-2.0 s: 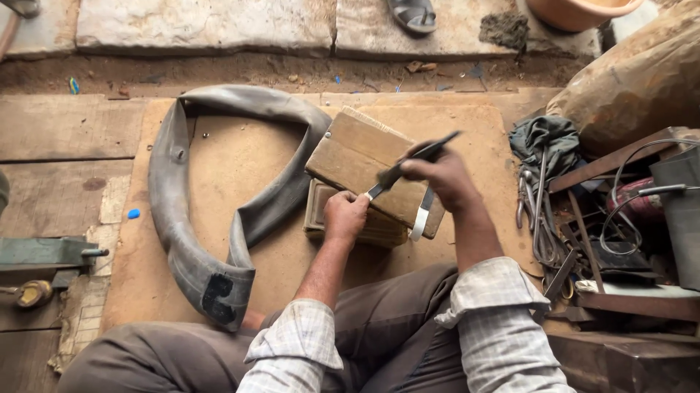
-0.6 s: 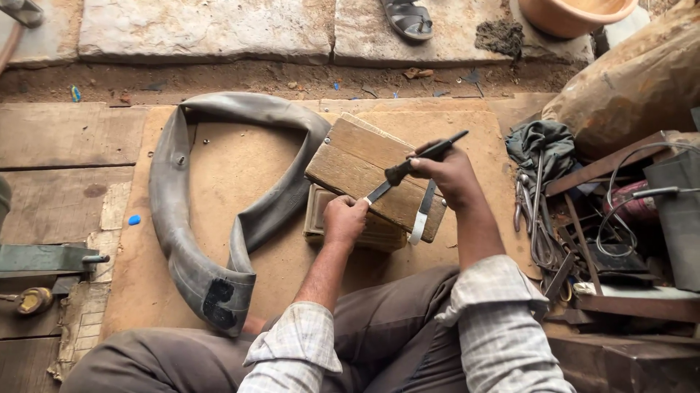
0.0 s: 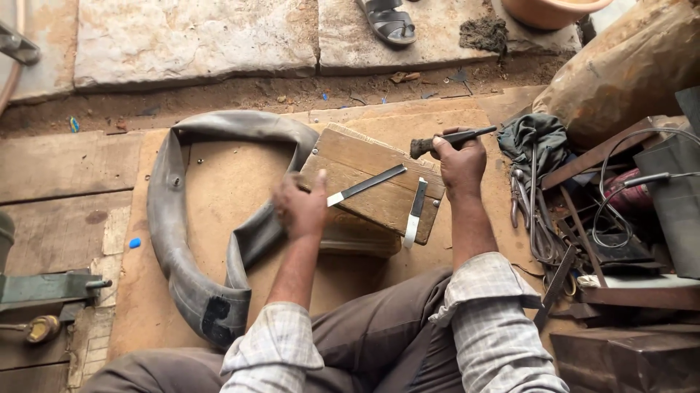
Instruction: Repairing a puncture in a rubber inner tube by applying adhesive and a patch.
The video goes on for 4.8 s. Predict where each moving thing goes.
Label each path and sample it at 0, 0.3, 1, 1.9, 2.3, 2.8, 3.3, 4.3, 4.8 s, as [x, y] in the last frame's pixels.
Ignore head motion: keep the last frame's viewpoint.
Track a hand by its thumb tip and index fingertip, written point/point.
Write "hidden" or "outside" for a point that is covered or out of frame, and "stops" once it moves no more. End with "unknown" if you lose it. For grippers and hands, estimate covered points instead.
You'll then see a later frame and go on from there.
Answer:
black-handled brush: [451, 140] [460, 134] [405, 167] [416, 158] [403, 168] [422, 159] [454, 142] [552, 246] hidden
black rubber patch strip with white backing: [416, 210] [416, 210] [381, 206] [380, 206] [384, 205] [387, 201] [388, 196] [323, 279] [353, 303]
left hand: [331, 179]/[313, 190] [390, 228]/[371, 229] [376, 211]/[365, 228] [368, 217]/[362, 224] [377, 209]/[361, 222] [378, 210]/[361, 220] [377, 210]/[362, 221] [317, 285]/[322, 282] [336, 311]/[343, 302]
right hand: [438, 139]/[445, 131] [446, 134]/[454, 126] [402, 171]/[404, 161] [409, 160]/[413, 150] [398, 171]/[400, 161] [408, 168]/[413, 158] [448, 139]/[455, 134] [538, 236]/[545, 230] unknown

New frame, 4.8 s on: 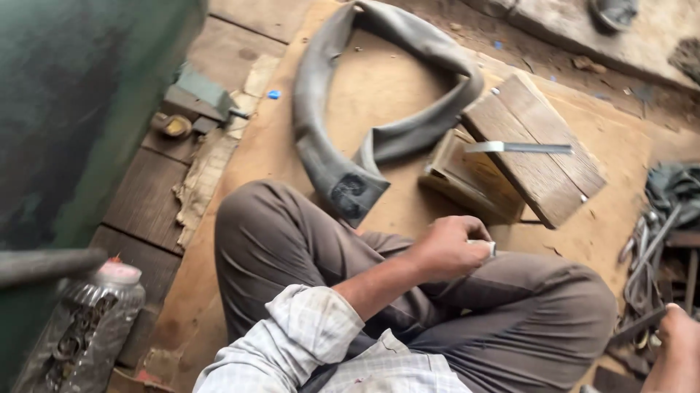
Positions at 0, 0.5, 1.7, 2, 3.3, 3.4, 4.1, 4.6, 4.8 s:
grey rubber inner tube: [311, 120] [311, 120] [323, 124] [315, 120] [322, 109] [321, 105] [329, 109] [319, 107] [327, 113]
black rubber patch strip with white backing: [491, 250] [469, 197] [592, 184] [554, 172] [554, 172] [554, 172] [554, 172] [554, 172] [545, 184]
left hand: [486, 247]/[486, 245] [460, 196]/[467, 197] [355, 163]/[326, 156] [336, 155]/[345, 159] [337, 148]/[346, 143] [338, 144]/[346, 139] [339, 142]/[356, 144] [352, 149]/[361, 153] [358, 150]/[357, 163]

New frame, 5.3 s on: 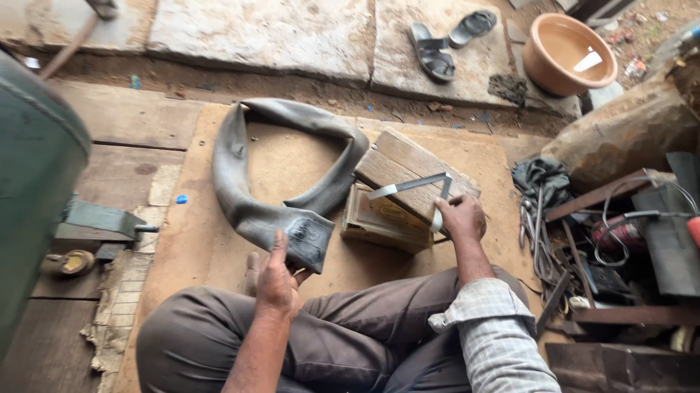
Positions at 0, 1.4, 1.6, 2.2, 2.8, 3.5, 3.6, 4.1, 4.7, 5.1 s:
black rubber patch strip with white backing: [443, 196] [351, 246] [349, 248] [356, 235] [333, 237] [322, 251] [323, 251] [321, 246] [313, 203] [344, 236]
left hand: [277, 233]/[294, 232] [296, 250]/[300, 246] [309, 260]/[311, 256] [312, 245]/[309, 231] [312, 243]/[311, 233] [309, 238]/[302, 235] [306, 237]/[301, 235] [287, 229]/[304, 228] stops
right hand: [440, 203]/[451, 206] [359, 249]/[353, 241] [355, 254]/[348, 246] [370, 243]/[364, 235] [354, 251]/[352, 231] [344, 264]/[339, 248] [343, 263]/[339, 248] [342, 252]/[338, 240] [342, 217]/[339, 206] [374, 237]/[368, 224]

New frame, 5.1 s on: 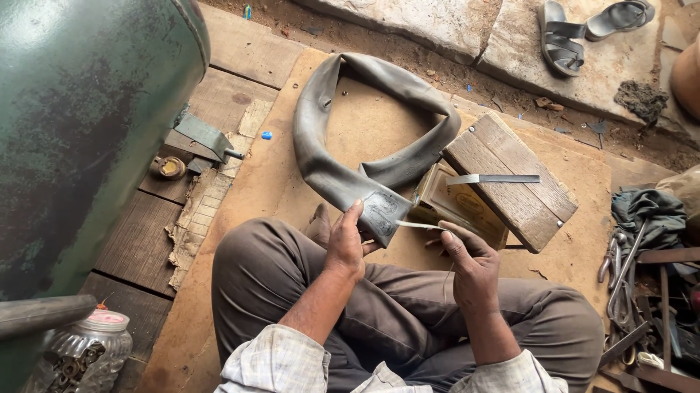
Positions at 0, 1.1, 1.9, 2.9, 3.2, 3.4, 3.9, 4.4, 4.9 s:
grey rubber inner tube: [312, 155] [318, 153] [318, 155] [328, 147] [327, 144] [331, 139] [332, 143] stops
black rubber patch strip with white backing: [422, 226] [419, 231] [415, 234] [407, 190] [401, 185] [402, 183] [402, 185] [400, 187] [405, 194]
left hand: [356, 203]/[369, 202] [352, 205]/[322, 206] [350, 203]/[347, 200] [388, 236]/[384, 225] [389, 237]/[388, 233] [389, 236]/[386, 239] [391, 235]/[387, 237] [374, 223]/[373, 210] [379, 227]/[378, 213]
right hand: [446, 236]/[443, 221] [435, 242]/[430, 231] [424, 244]/[421, 239] [407, 201]/[410, 197] [405, 200]/[407, 198] [406, 197]/[407, 197] [405, 195]/[406, 196] [404, 197]/[404, 198] [404, 196]/[401, 199]

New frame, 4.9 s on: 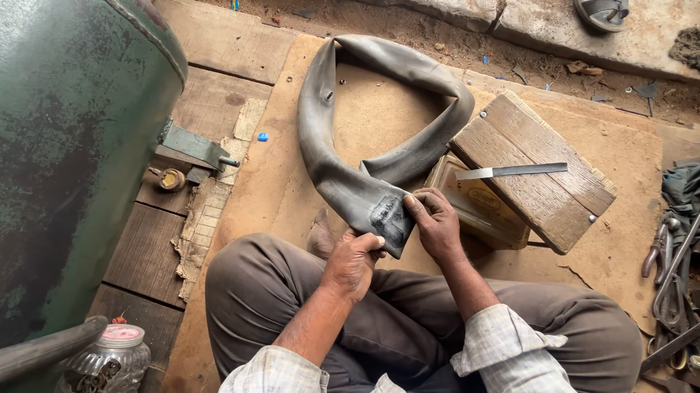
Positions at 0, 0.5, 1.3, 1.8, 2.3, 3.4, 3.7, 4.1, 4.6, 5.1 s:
left hand: [380, 237]/[378, 221] [382, 241]/[382, 230] [347, 205]/[342, 188] [341, 203]/[339, 189] [340, 204]/[341, 190] [344, 203]/[343, 196] [351, 205]/[341, 195] stops
right hand: [408, 199]/[405, 201] [401, 201]/[401, 203] [389, 210]/[391, 213] [389, 212]/[391, 214] [385, 211]/[388, 213] [396, 207]/[396, 205] stops

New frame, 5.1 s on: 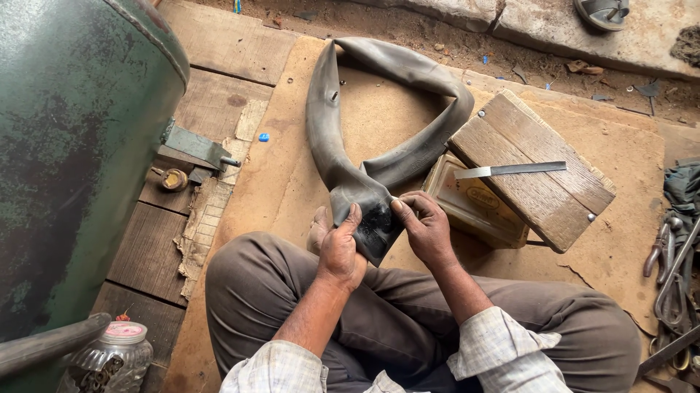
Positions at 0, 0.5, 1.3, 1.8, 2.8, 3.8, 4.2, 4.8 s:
grey rubber inner tube: [327, 150] [325, 146] [328, 146] [321, 146] [313, 154] [316, 157] [318, 153] [324, 151]
black rubber patch strip with white backing: hidden hidden hidden [439, 180] [416, 237] [406, 229] [408, 227] [418, 228]
left hand: [354, 204]/[343, 195] [356, 203]/[335, 197] [357, 204]/[351, 194] [344, 199]/[330, 197] [343, 199]/[349, 186] [370, 201]/[381, 217] [388, 216]/[390, 218] [389, 213]/[390, 217]
right hand: [394, 205]/[394, 208] [404, 203]/[402, 206] [399, 207]/[399, 208] [447, 192]/[449, 175] [424, 249]/[424, 238] [419, 236]/[419, 227] [424, 234]/[422, 224] [437, 237]/[429, 220]

